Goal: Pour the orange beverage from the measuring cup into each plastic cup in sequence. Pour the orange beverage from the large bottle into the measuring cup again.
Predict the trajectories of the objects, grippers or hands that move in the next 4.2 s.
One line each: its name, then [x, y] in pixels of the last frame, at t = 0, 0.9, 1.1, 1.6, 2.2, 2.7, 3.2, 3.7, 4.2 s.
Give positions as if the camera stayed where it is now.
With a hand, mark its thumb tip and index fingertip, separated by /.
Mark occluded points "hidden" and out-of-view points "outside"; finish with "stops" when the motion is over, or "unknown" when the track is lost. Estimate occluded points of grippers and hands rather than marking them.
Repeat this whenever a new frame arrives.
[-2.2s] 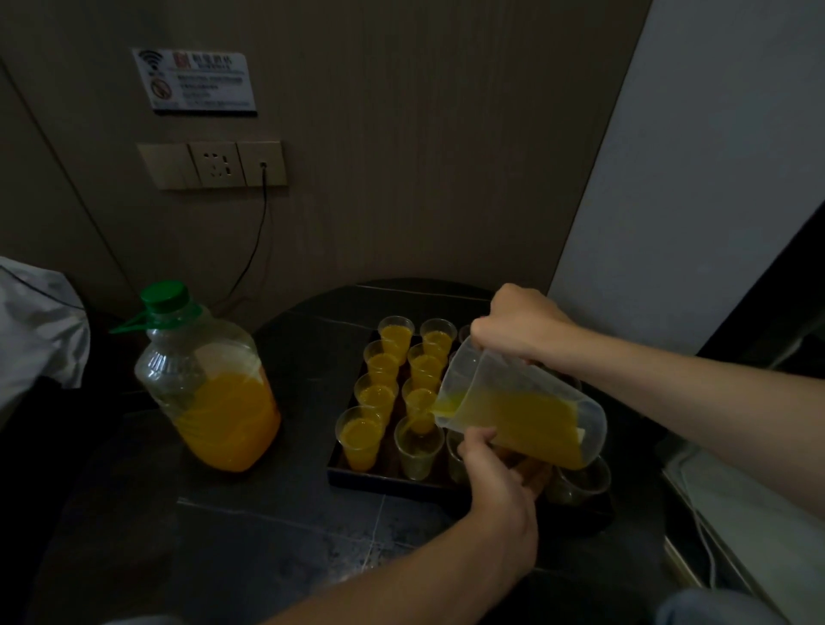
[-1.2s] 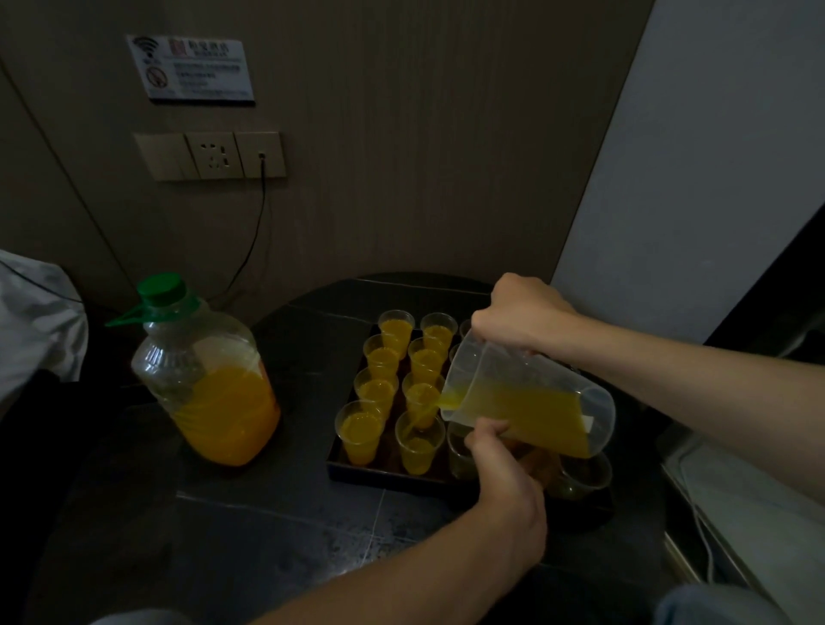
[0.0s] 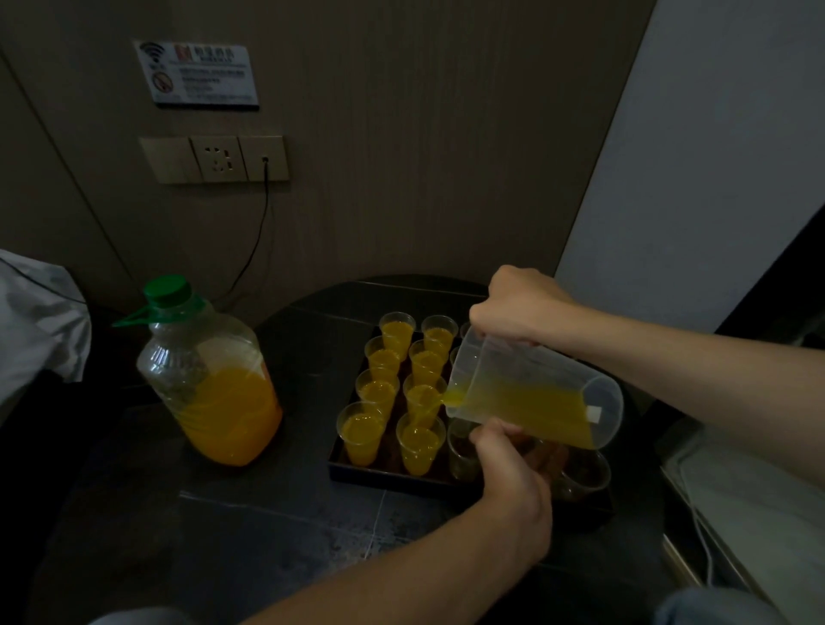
clear plastic measuring cup: [531, 392] [525, 396] [483, 350] [320, 266] [295, 302] [297, 326] [303, 325] [273, 330] [273, 330]
left hand: [516, 424]/[523, 412] [503, 437]/[508, 419] [469, 402]/[456, 370] [343, 305]/[296, 270] [311, 345]/[261, 324] [319, 356]/[265, 345] [316, 362]/[272, 358] [315, 343]/[295, 312] [228, 352]/[119, 331]
right hand: [475, 318]/[493, 329] [495, 320]/[510, 332] [484, 294]/[494, 304] [352, 228]/[350, 236] [322, 279]/[315, 278] [323, 306]/[316, 304] [328, 300]/[328, 287] [268, 252]/[274, 234] [111, 292]/[170, 277]

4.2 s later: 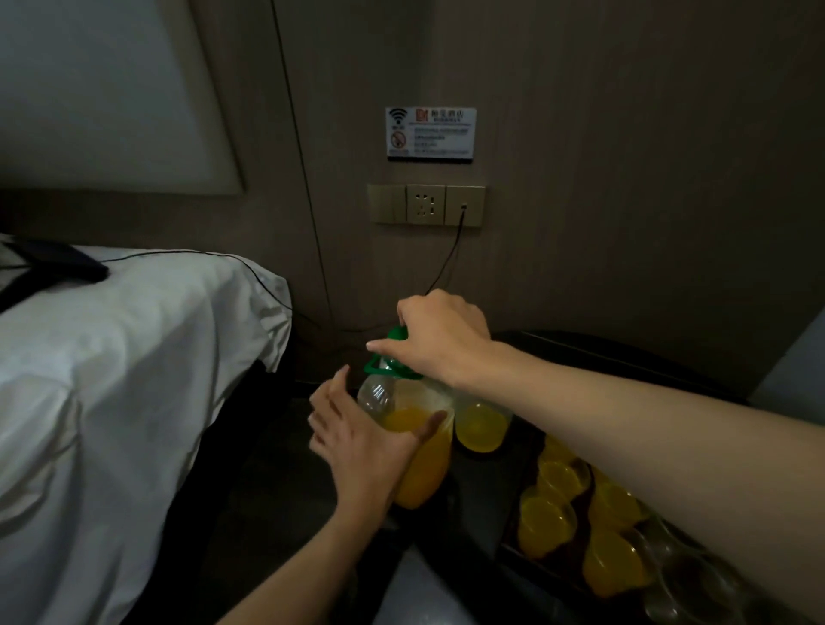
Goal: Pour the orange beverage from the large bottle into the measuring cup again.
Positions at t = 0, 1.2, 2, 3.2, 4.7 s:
large clear bottle of orange beverage: [407, 428] [415, 425] [412, 417] [411, 419] [380, 385]
green bottle cap: [397, 335] [404, 330] [462, 466] [448, 541] [448, 541]
left hand: [446, 414]/[355, 368] [452, 408]/[391, 364] [450, 411]/[392, 366] [445, 399]/[374, 349] [388, 397]/[369, 338]
right hand: [365, 339]/[404, 328] [393, 345]/[384, 323] [454, 458]/[470, 454] [459, 451]/[455, 426] [477, 286]/[476, 310]

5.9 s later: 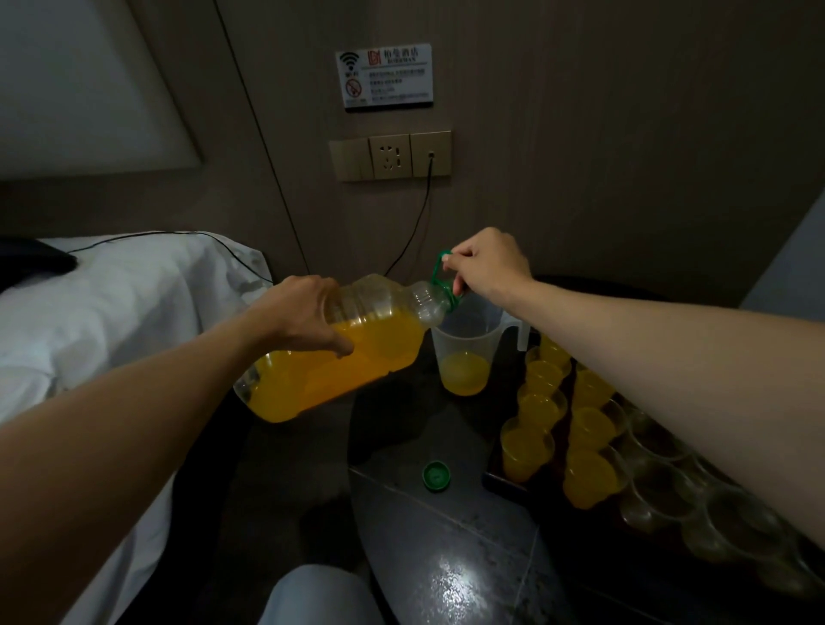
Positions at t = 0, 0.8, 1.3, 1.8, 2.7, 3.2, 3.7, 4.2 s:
large clear bottle of orange beverage: [343, 345] [334, 341] [330, 337] [331, 337] [328, 336] stops
left hand: [351, 347]/[341, 303] [346, 341]/[338, 302] [343, 336]/[335, 298] [343, 339]/[335, 299] [337, 339]/[332, 300] stops
right hand: [446, 252]/[444, 271] [451, 265]/[448, 277] stops

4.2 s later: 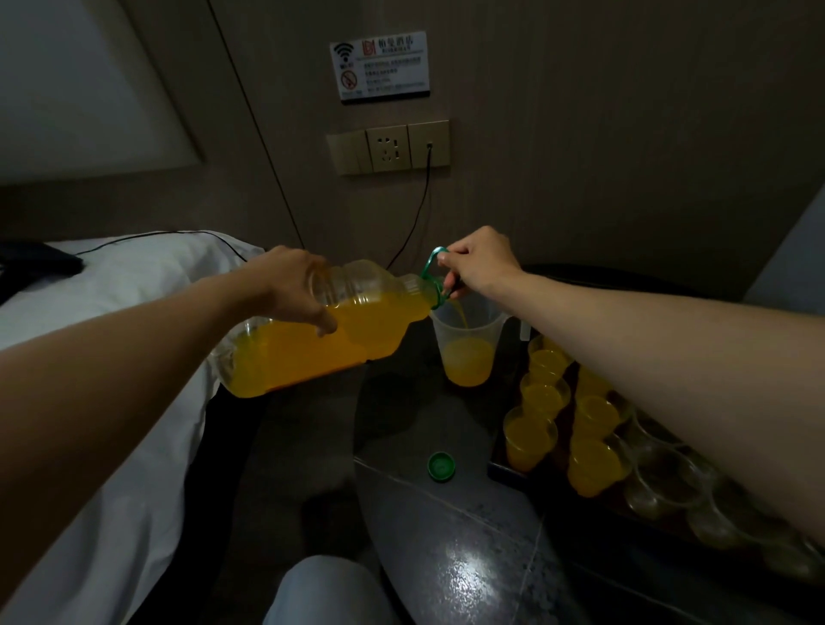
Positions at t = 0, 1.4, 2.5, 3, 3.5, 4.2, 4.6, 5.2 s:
left hand: [333, 328]/[331, 286] [326, 326]/[323, 285] [327, 323]/[322, 283] [328, 322]/[325, 285] [326, 326]/[323, 288] [321, 324]/[319, 285] stops

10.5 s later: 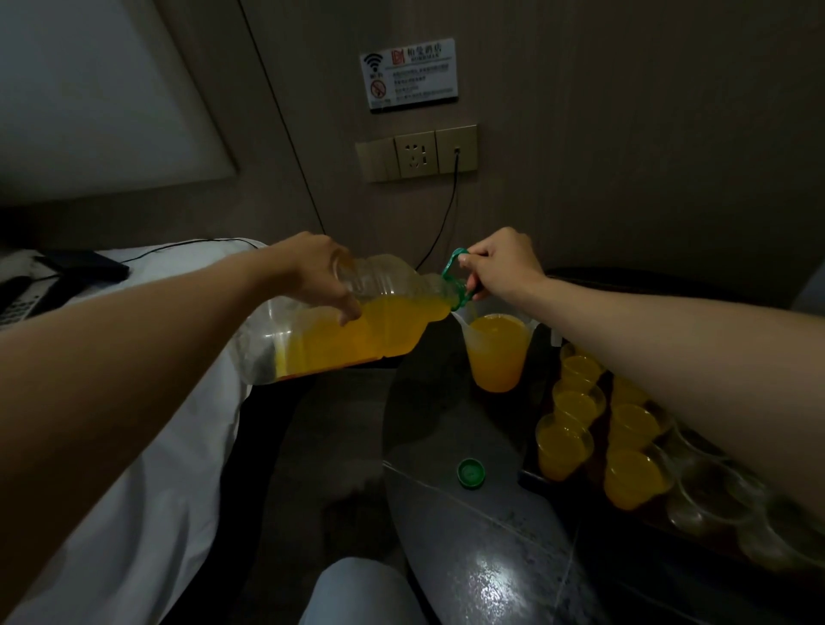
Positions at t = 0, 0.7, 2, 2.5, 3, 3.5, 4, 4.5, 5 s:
large clear bottle of orange beverage: [344, 317] [343, 315] [347, 309] [349, 308] [374, 320] [413, 346] [425, 372] [417, 378] [414, 377]
left hand: [355, 316]/[356, 280] [355, 315]/[354, 282] [354, 307]/[354, 273] [359, 307]/[358, 271] [376, 331]/[359, 283] [423, 382]/[380, 328] [447, 412]/[391, 369] [452, 423]/[361, 365] [441, 396]/[365, 327]
right hand: [465, 255]/[460, 265] [465, 260]/[462, 271] [468, 257]/[464, 262] [472, 254]/[467, 262] [479, 205]/[474, 228] [427, 218]/[432, 243] [421, 219]/[420, 257] [475, 353]/[474, 314] [470, 405]/[473, 391]

